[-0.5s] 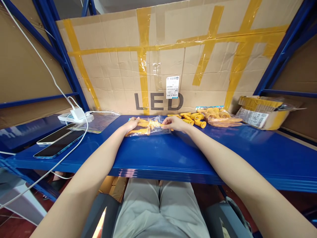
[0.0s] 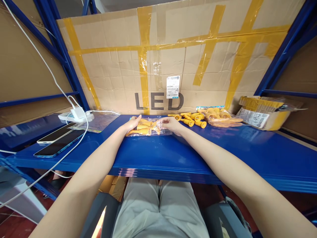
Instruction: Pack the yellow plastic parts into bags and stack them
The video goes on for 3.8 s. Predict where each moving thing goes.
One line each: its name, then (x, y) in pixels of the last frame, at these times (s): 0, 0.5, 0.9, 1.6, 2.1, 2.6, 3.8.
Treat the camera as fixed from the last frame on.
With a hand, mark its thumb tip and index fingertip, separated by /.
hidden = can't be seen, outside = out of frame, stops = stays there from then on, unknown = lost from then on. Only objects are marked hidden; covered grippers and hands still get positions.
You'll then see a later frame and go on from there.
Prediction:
yellow plastic horn-shaped part: hidden hidden hidden hidden hidden (182, 103) (167, 122)
left hand: (141, 114)/(139, 119) (141, 114)/(139, 119) (137, 117)/(137, 118) stops
right hand: (159, 127)/(158, 125) (157, 131)/(157, 130) (157, 131)/(158, 131) (179, 118)/(179, 115) (178, 121)/(177, 117) (176, 106)/(178, 101) (174, 127)/(172, 126)

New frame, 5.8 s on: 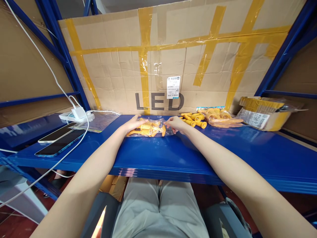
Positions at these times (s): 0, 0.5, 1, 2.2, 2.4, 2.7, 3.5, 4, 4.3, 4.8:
clear plastic bag with colorful header: (148, 128) (148, 128) (147, 128) (146, 128) (145, 128) (146, 127) (148, 128) (152, 131) (159, 134) (158, 136)
left hand: (148, 120)/(143, 115) (144, 113)/(144, 116) unknown
right hand: (161, 124)/(165, 124) (158, 124)/(162, 123) (157, 127)/(159, 126) (155, 128)/(159, 127) (156, 129)/(159, 130) (157, 122)/(159, 124) (171, 118)/(170, 120) (167, 122)/(170, 120) (167, 123)/(170, 118) (166, 122)/(169, 122)

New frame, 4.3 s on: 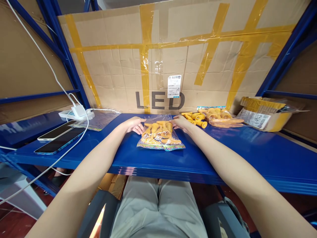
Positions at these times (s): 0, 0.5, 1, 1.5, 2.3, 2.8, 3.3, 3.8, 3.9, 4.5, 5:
clear plastic bag with colorful header: (159, 134) (158, 135) (156, 137) (155, 138) (155, 140) (151, 140) (152, 141) (168, 111) (180, 100) (202, 105) (220, 110)
left hand: (148, 120)/(147, 126) (146, 122)/(144, 124) (145, 125)/(142, 122) (148, 125)/(144, 123) (142, 126)/(145, 124) (142, 120)/(145, 123) (145, 118)/(148, 122) (133, 109)/(137, 106) (132, 111)/(136, 107) (136, 113)/(139, 110) (138, 123)/(133, 117)
right hand: (167, 122)/(171, 118) (167, 121)/(169, 121) (168, 124)/(169, 122) (166, 124)/(166, 122) (170, 128)/(170, 126) (162, 122)/(171, 125) (160, 127)/(158, 126) (179, 104)/(176, 103) (192, 98)/(190, 96) unknown

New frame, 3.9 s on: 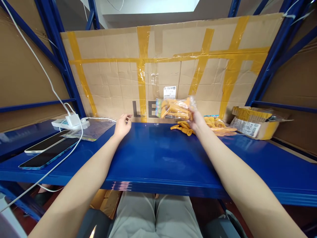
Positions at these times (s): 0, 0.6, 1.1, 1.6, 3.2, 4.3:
clear plastic bag with colorful header: (176, 109) (197, 114) (213, 119) stops
clear plastic bag with colorful header: (94, 130) (94, 130) (94, 130) (94, 130) (139, 130) (144, 130)
left hand: (129, 120)/(133, 116) (132, 122)/(136, 119) (134, 132)/(129, 126) (124, 130)/(115, 128) (148, 137)/(144, 141) (139, 133)/(137, 135)

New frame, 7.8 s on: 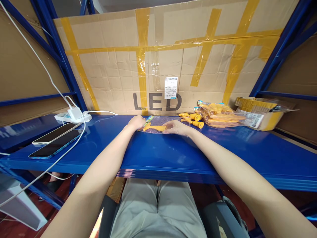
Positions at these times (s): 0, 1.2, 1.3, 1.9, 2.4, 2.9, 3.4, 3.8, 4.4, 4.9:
yellow plastic horn-shaped part: (155, 128) (150, 129) (147, 129) (142, 128) (143, 128) (144, 128) (144, 128) (144, 128) (144, 128) (150, 130)
yellow plastic horn-shaped part: hidden hidden hidden hidden hidden (190, 112) (189, 105) (171, 122) (172, 125) (163, 124)
left hand: (145, 118)/(144, 126) (146, 117)/(145, 124) (142, 117)/(141, 121) (138, 121)/(138, 123) (141, 122)/(141, 126) (142, 121)/(142, 126) (142, 121)/(142, 125) (142, 121)/(141, 124) (142, 121)/(142, 124) (150, 123)/(149, 121)
right hand: (162, 133)/(161, 129) (161, 130)/(159, 127) (165, 124)/(163, 123) (185, 124)/(184, 118) (188, 122)/(184, 119) (189, 115)/(187, 112) (189, 109)/(186, 104) (171, 122)/(167, 121) (177, 127)/(177, 125) (168, 126)/(167, 123)

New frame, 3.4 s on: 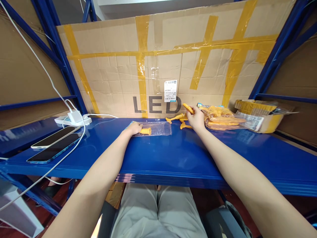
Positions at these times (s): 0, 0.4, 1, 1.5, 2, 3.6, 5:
yellow plastic horn-shaped part: (144, 131) (144, 131) (144, 131) (150, 133) stops
yellow plastic horn-shaped part: (189, 108) (171, 125) (172, 128) (163, 127) (163, 126) (156, 129) (155, 127)
left hand: (142, 125)/(142, 128) (141, 124)/(141, 127) (142, 124)/(142, 127) (149, 126)/(149, 124) (153, 125)/(151, 124) (149, 116)/(152, 122) (148, 114)/(153, 120)
right hand: (188, 112)/(185, 107) (171, 125)/(166, 124) (177, 130)/(177, 128) (168, 129)/(167, 126) (168, 129)/(166, 125) (167, 134)/(166, 132) (161, 135)/(161, 135)

